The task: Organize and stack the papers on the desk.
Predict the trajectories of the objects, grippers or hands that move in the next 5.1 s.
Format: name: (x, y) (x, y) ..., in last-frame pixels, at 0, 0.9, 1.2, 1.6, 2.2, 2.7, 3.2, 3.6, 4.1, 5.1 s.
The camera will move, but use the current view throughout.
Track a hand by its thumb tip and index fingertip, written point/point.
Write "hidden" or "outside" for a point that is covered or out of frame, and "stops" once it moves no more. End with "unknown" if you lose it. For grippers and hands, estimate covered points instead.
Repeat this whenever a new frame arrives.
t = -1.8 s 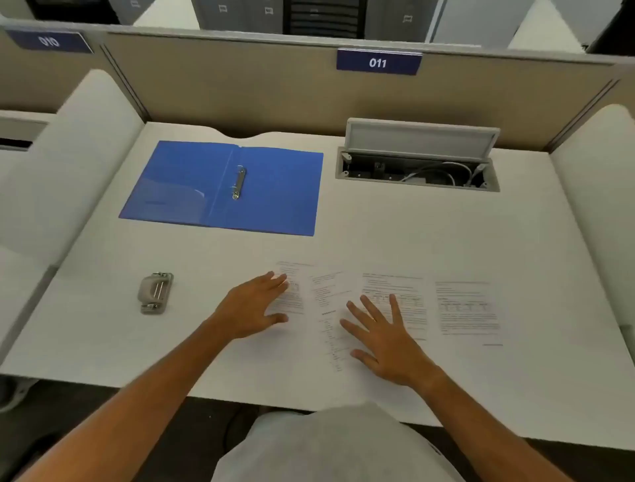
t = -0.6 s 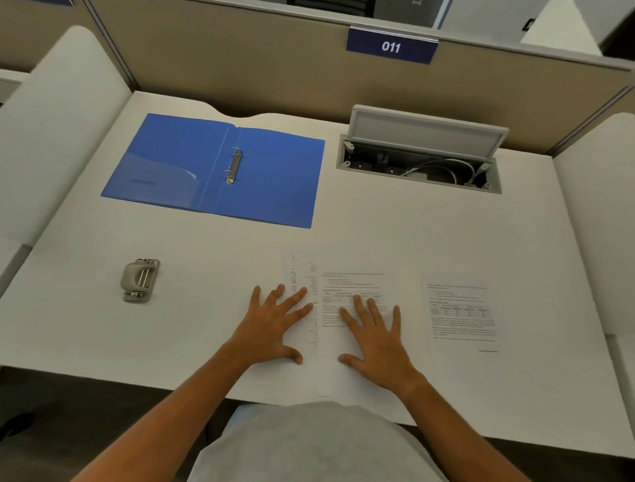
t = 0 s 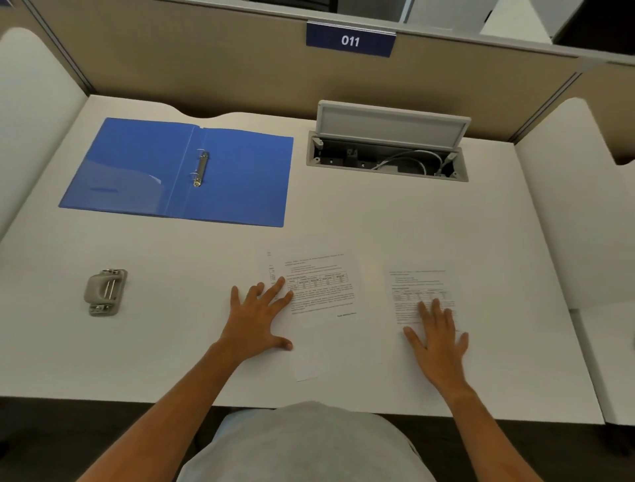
stack of printed papers: (319, 303) (327, 315) (318, 319) (318, 319) (319, 323) (341, 325) (334, 322) (333, 323) (329, 326) (362, 289)
printed paper sheet: (427, 318) (402, 316) (450, 324) (436, 334) (367, 315) (354, 322) (334, 320) hidden hidden hidden
left hand: (296, 344)/(288, 290) (291, 347)/(297, 296) (284, 350)/(286, 300) (284, 352)/(286, 302) (304, 354)/(306, 304) (295, 312)/(281, 296) (314, 319)/(299, 296) (322, 316)/(297, 297) (322, 314)/(315, 299) (320, 300)/(320, 295)
right hand: (409, 329)/(424, 304) (385, 310)/(400, 285) (409, 350)/(426, 323) (407, 347)/(415, 326) (344, 307)/(348, 310) (387, 313)/(406, 309) (368, 319)/(380, 313) (362, 326)/(376, 318) (358, 324)/(367, 326) (380, 298)/(389, 280)

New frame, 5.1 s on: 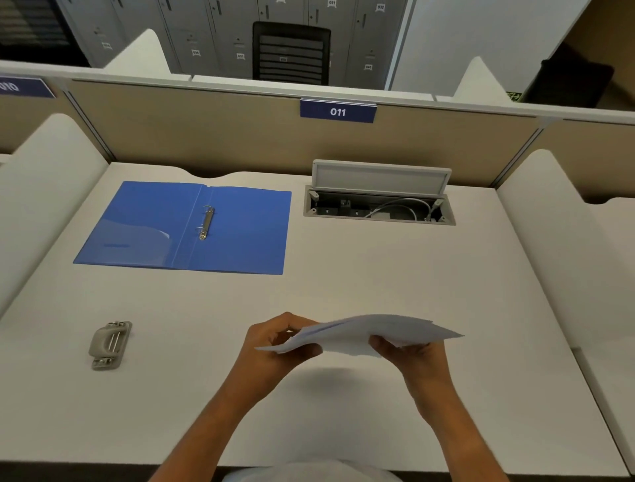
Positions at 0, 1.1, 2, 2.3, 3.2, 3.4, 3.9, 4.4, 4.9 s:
stack of printed papers: (355, 333) (339, 338) (322, 298) (319, 281) (332, 332) (326, 362) (312, 347) (293, 347) (317, 326)
left hand: (316, 346)/(315, 340) (315, 343)/(310, 325) (282, 292)/(280, 280) (280, 294)/(276, 272) (273, 333)/(272, 316) (277, 357)/(279, 342) (268, 331)/(271, 325) (244, 321)/(239, 306) (110, 328)/(102, 348)
right hand: (373, 341)/(380, 324) (360, 345)/(363, 332) (363, 345)/(369, 327) (366, 340)/(371, 314) (383, 346)/(388, 338) (376, 367)/(373, 358) (389, 345)/(390, 335) (332, 329)/(312, 327) (352, 327)/(351, 311)

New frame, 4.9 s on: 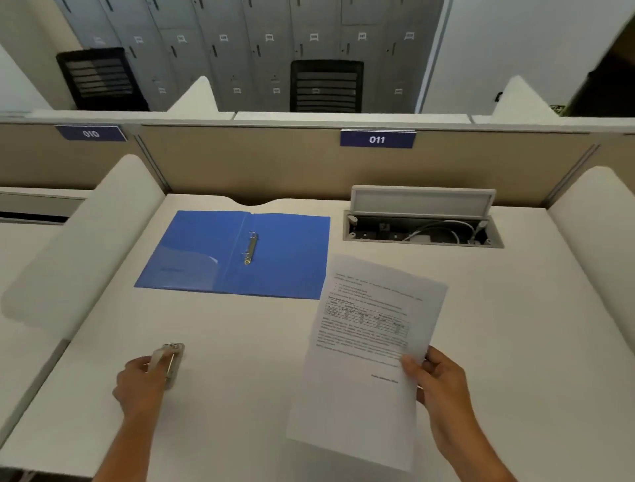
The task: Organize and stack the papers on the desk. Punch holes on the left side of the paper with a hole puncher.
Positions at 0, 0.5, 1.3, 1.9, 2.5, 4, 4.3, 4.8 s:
grey hole puncher: (167, 364) (217, 352) (318, 350) (325, 358) stops
stack of printed papers: (367, 356) (375, 352) (404, 363) (393, 369) stops
left hand: (169, 350)/(159, 368) (218, 344)/(210, 346) (315, 341)/(314, 323) (324, 350)/(321, 330) (326, 352)/(327, 337) (323, 360)/(322, 334) (326, 359)/(324, 333) (321, 352)/(325, 334)
right hand: (404, 358)/(402, 341) (416, 358)/(414, 341) (448, 362)/(444, 345) (436, 363)/(432, 344) (436, 360)/(432, 343) (432, 357)/(428, 336) stops

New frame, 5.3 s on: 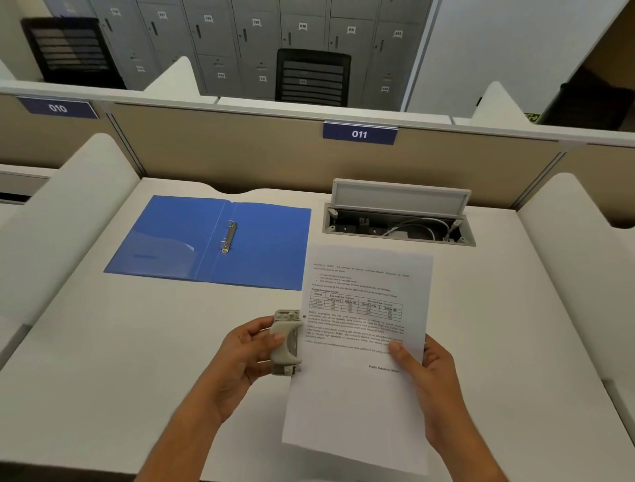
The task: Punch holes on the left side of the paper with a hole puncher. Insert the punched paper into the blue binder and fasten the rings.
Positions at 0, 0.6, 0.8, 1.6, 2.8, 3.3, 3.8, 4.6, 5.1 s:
blue ring binder: (214, 241) (214, 241) (214, 241) (214, 241) (334, 345) (340, 354) (347, 385) stops
grey hole puncher: (286, 341) (199, 361) (192, 364) (182, 365) stops
stack of printed papers: (362, 350) (360, 339) (361, 336) (356, 304) (426, 347) (450, 361) (433, 375) (416, 380) (413, 386)
left hand: (284, 336)/(286, 319) (207, 352)/(197, 344) (195, 351)/(185, 348) (285, 277)/(273, 260) (393, 425)/(391, 409) (345, 364)/(341, 361) (363, 396)/(365, 397) (352, 386)/(352, 386) (370, 398)/(368, 393)
right hand: (392, 343)/(390, 326) (389, 333)/(387, 316) (387, 331)/(385, 316) (383, 311)/(383, 298) (456, 345)/(457, 329) (480, 360)/(484, 346) (463, 369)/(465, 356) (441, 369)/(443, 354) (438, 374)/(442, 360)

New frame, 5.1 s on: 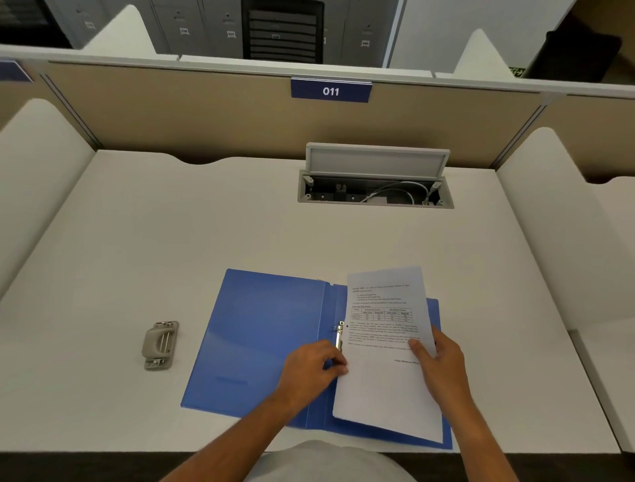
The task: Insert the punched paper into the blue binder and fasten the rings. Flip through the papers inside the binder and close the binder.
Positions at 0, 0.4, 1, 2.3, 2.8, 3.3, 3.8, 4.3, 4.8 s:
blue ring binder: (323, 356) (323, 356) (323, 356) (326, 354) (336, 341) stops
stack of printed papers: (388, 350) (387, 350) (386, 356) (384, 354) (394, 337) stops
left hand: (347, 364)/(345, 359) (344, 365)/(341, 360) (346, 364)/(341, 354) (275, 365)/(264, 321) (287, 360)/(264, 312) stops
right hand: (412, 337)/(415, 323) (410, 338)/(412, 326) (419, 344)/(440, 324) (416, 384)/(441, 373) (427, 356)/(437, 355) (433, 343)/(439, 343) (442, 340)/(445, 346) (442, 346)/(443, 349) (315, 339)/(321, 344)

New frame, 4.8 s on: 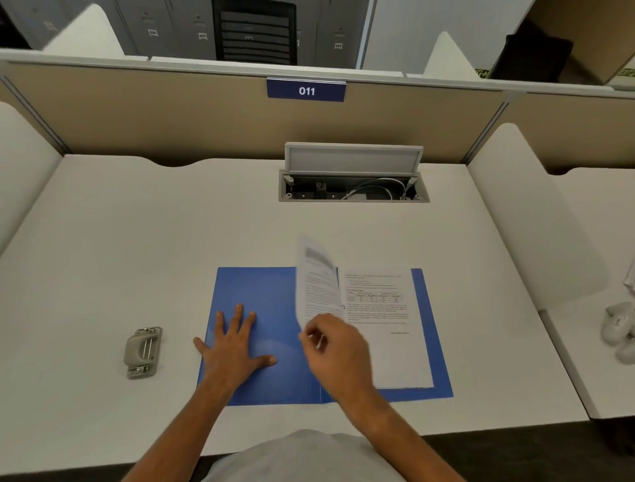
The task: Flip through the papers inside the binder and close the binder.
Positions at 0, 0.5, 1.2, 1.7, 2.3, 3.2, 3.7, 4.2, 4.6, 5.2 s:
stack of printed papers: (385, 326) (385, 326) (385, 326) (378, 329) (377, 329) (378, 327) (378, 327) (374, 328) (366, 320) (332, 328)
left hand: (277, 356)/(252, 312) (268, 352)/(253, 312) (251, 338)/(250, 311) (261, 344)/(251, 311) (263, 347)/(251, 311) (264, 348)/(251, 311) (267, 352)/(250, 311) (265, 351)/(250, 311) (265, 352)/(250, 311) (301, 304)/(289, 303)
right hand: (303, 332)/(308, 336) (414, 341)/(429, 339) (403, 347)/(421, 342) (388, 347)/(413, 341) (386, 350)/(420, 344) (381, 325)/(384, 326) (391, 335)/(419, 329) (391, 333)/(414, 332) (359, 315)/(359, 308) (293, 316)/(302, 320)

